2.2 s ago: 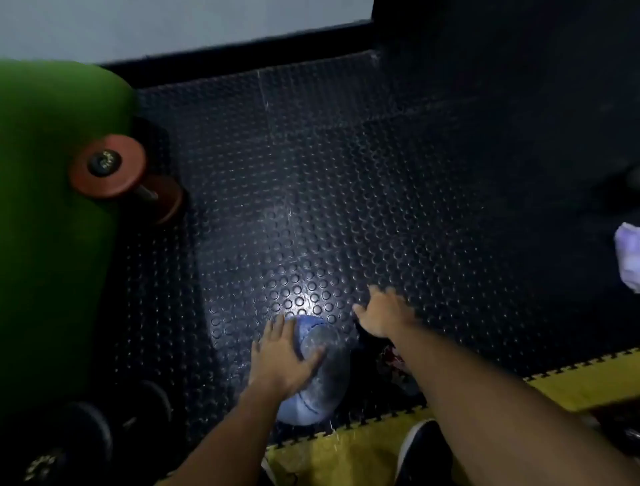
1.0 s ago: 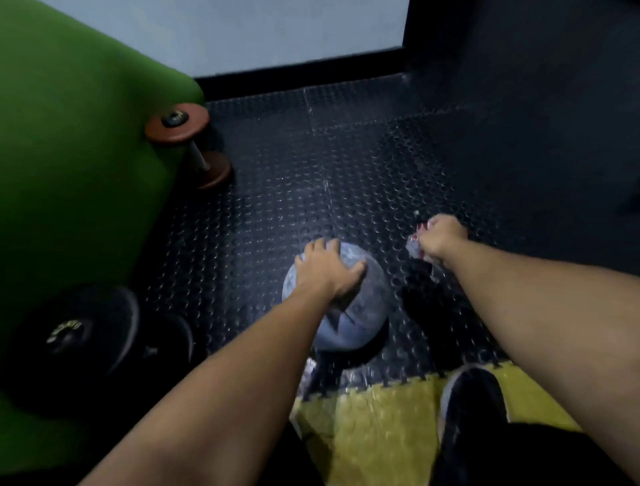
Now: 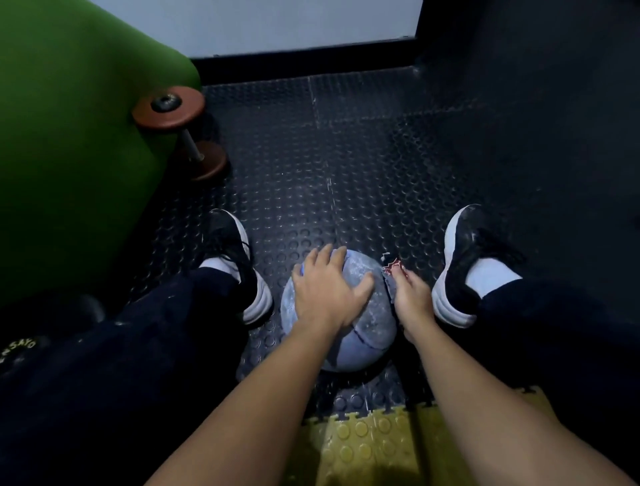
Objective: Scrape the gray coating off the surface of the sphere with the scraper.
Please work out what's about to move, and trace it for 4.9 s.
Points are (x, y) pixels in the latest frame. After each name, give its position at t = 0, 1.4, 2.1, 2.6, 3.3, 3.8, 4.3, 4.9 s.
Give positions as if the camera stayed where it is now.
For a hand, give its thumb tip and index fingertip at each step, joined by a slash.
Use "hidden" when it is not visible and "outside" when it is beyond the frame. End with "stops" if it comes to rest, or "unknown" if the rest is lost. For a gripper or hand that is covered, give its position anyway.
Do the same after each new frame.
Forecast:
red and black patterned scraping rag: (394, 271) (388, 268) (376, 266) (382, 268) (373, 254) (386, 269) (392, 271) (401, 275)
left hand: (368, 271)/(342, 246) (355, 266)/(337, 245) (355, 264)/(340, 245) (353, 262)/(339, 243) (353, 260)/(338, 243) (354, 253)/(333, 241) (371, 279)/(354, 248) (355, 259)/(343, 240)
right hand: (392, 265)/(384, 274) (391, 268)/(385, 285) (371, 265)/(366, 269) (381, 269)/(378, 285) (377, 252)/(375, 270) (377, 270)/(376, 265) (390, 274)/(390, 296) (402, 281)/(392, 295)

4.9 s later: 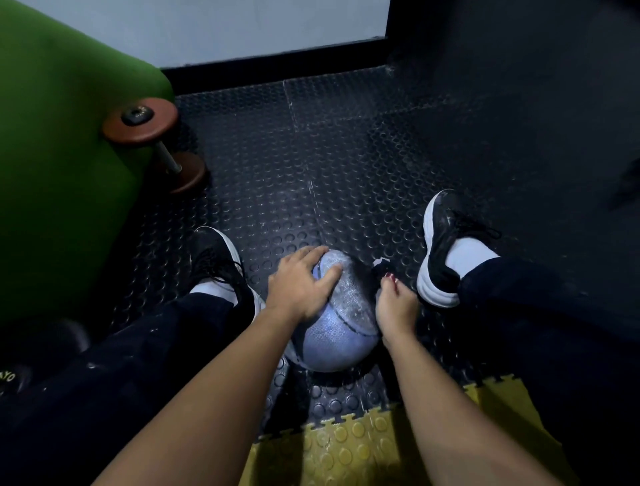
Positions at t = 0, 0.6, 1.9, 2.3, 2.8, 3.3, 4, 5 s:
red and black patterned scraping rag: (385, 274) (366, 264) (365, 259) (370, 265) (382, 278) (381, 270) (363, 256) (375, 260)
left hand: (338, 261)/(327, 243) (318, 265)/(305, 256) (302, 265)/(292, 266) (325, 270)/(312, 250) (314, 263)/(300, 253) (322, 260)/(303, 249) (313, 255)/(296, 249) (313, 255)/(293, 250)
right hand: (387, 279)/(378, 294) (367, 270)/(367, 289) (368, 265)/(368, 284) (374, 272)/(377, 292) (384, 285)/(378, 299) (384, 274)/(379, 290) (365, 263)/(365, 282) (378, 269)/(373, 281)

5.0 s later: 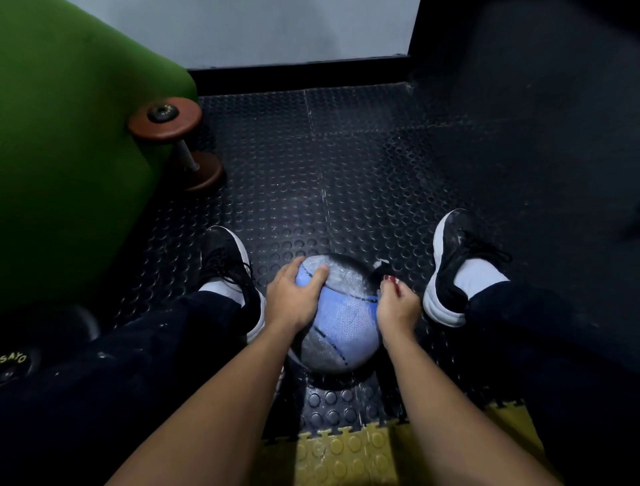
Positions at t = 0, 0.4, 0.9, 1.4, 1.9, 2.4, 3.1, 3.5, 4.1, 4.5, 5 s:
red and black patterned scraping rag: (385, 274) (392, 287) (393, 290) (382, 276) (387, 279) (389, 290) (383, 272) (388, 277) (378, 263) (380, 264) (382, 274)
left hand: (324, 264)/(303, 257) (324, 264)/(303, 256) (325, 262)/(301, 256) (335, 269)/(319, 252) (329, 265)/(312, 252) (324, 263)/(304, 253) (318, 261)/(294, 255) (317, 262)/(292, 257) (339, 266)/(322, 244) (331, 261)/(319, 249) (325, 261)/(307, 250)
right hand: (387, 283)/(381, 295) (392, 294)/(382, 303) (393, 297)/(382, 305) (380, 289)/(372, 296) (386, 288)/(376, 297) (390, 298)/(378, 305) (383, 284)/(376, 292) (386, 289)/(377, 296) (382, 263)/(380, 285) (383, 273)/(377, 290) (382, 279)/(373, 284)

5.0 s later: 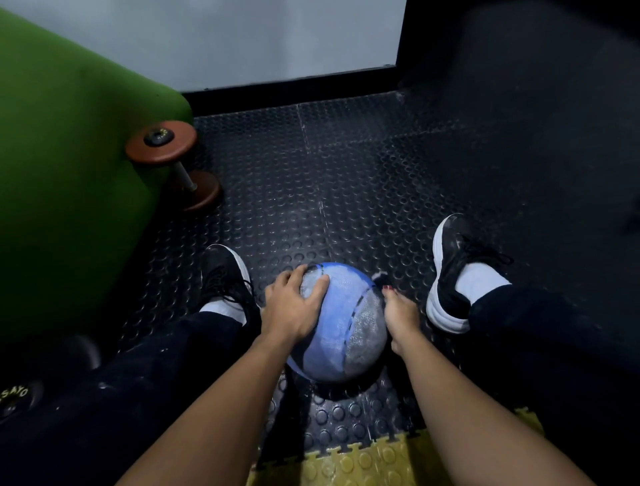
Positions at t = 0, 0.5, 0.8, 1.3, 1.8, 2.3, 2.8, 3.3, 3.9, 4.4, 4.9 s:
blue and gray ball: (332, 323) (336, 323) (334, 325) (333, 321) (331, 319) (327, 325) (322, 334) (319, 319) (322, 311) stops
red and black patterned scraping rag: (383, 284) (383, 278) (378, 278) (380, 275) (378, 274) (370, 276) (360, 278) (366, 278) (368, 271) stops
left hand: (324, 275)/(305, 264) (329, 272)/(303, 268) (346, 282)/(326, 261) (336, 275)/(316, 261) (324, 268)/(303, 261) (300, 269)/(286, 273) (293, 274)/(282, 285) (316, 280)/(296, 262) (305, 262)/(282, 258) (315, 260)/(293, 256) (305, 265)/(278, 266)
right hand: (383, 290)/(374, 295) (385, 283)/(376, 290) (379, 282)/(371, 289) (382, 285)/(381, 301) (376, 278)/(373, 295) (370, 281)/(365, 297) (364, 280)/(362, 302) (366, 287)/(360, 303) (369, 275)/(362, 292) (372, 273)/(368, 291) (371, 276)/(364, 288)

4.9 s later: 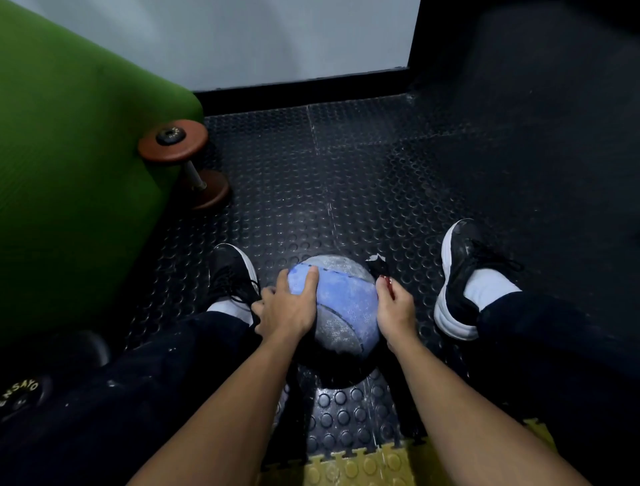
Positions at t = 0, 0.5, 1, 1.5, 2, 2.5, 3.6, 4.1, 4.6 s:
blue and gray ball: (332, 315) (336, 318) (341, 319) (342, 321) (342, 323) (335, 323) (330, 319) stops
red and black patterned scraping rag: (380, 271) (378, 266) (383, 269) (390, 281) (382, 275) (383, 276) (352, 263) (347, 263) (358, 256)
left hand: (314, 267)/(287, 267) (322, 268)/(299, 265) (319, 271)/(307, 261) (320, 273)/(303, 266) (312, 274)/(296, 271) (301, 271)/(291, 272) (284, 271)/(282, 278) (281, 271)/(277, 279) (291, 269)/(279, 280)
right hand: (380, 279)/(372, 291) (381, 272)/(375, 289) (385, 278)/(378, 294) (389, 286)/(378, 294) (386, 286)/(389, 304) (383, 286)/(373, 296) (356, 273)/(348, 275) (354, 274)/(344, 281) (361, 263)/(361, 281)

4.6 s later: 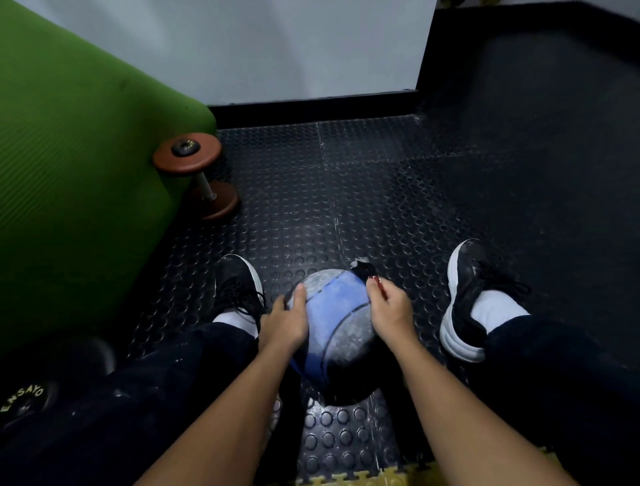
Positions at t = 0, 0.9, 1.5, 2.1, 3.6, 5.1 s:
blue and gray ball: (335, 331) (346, 330) (341, 327) (346, 329) stops
red and black patterned scraping rag: (366, 273) (394, 287) (374, 283) (397, 304) (391, 283) (400, 299)
left hand: (300, 283)/(286, 293) (335, 291)/(319, 273) (329, 287)/(313, 271) (332, 287)/(314, 272) (335, 292)/(311, 285) (329, 280)/(315, 269)
right hand: (370, 280)/(369, 298) (394, 296)/(386, 306) (376, 297)/(370, 283) (393, 312)/(388, 312) (394, 289)/(386, 304) (397, 307)/(390, 312)

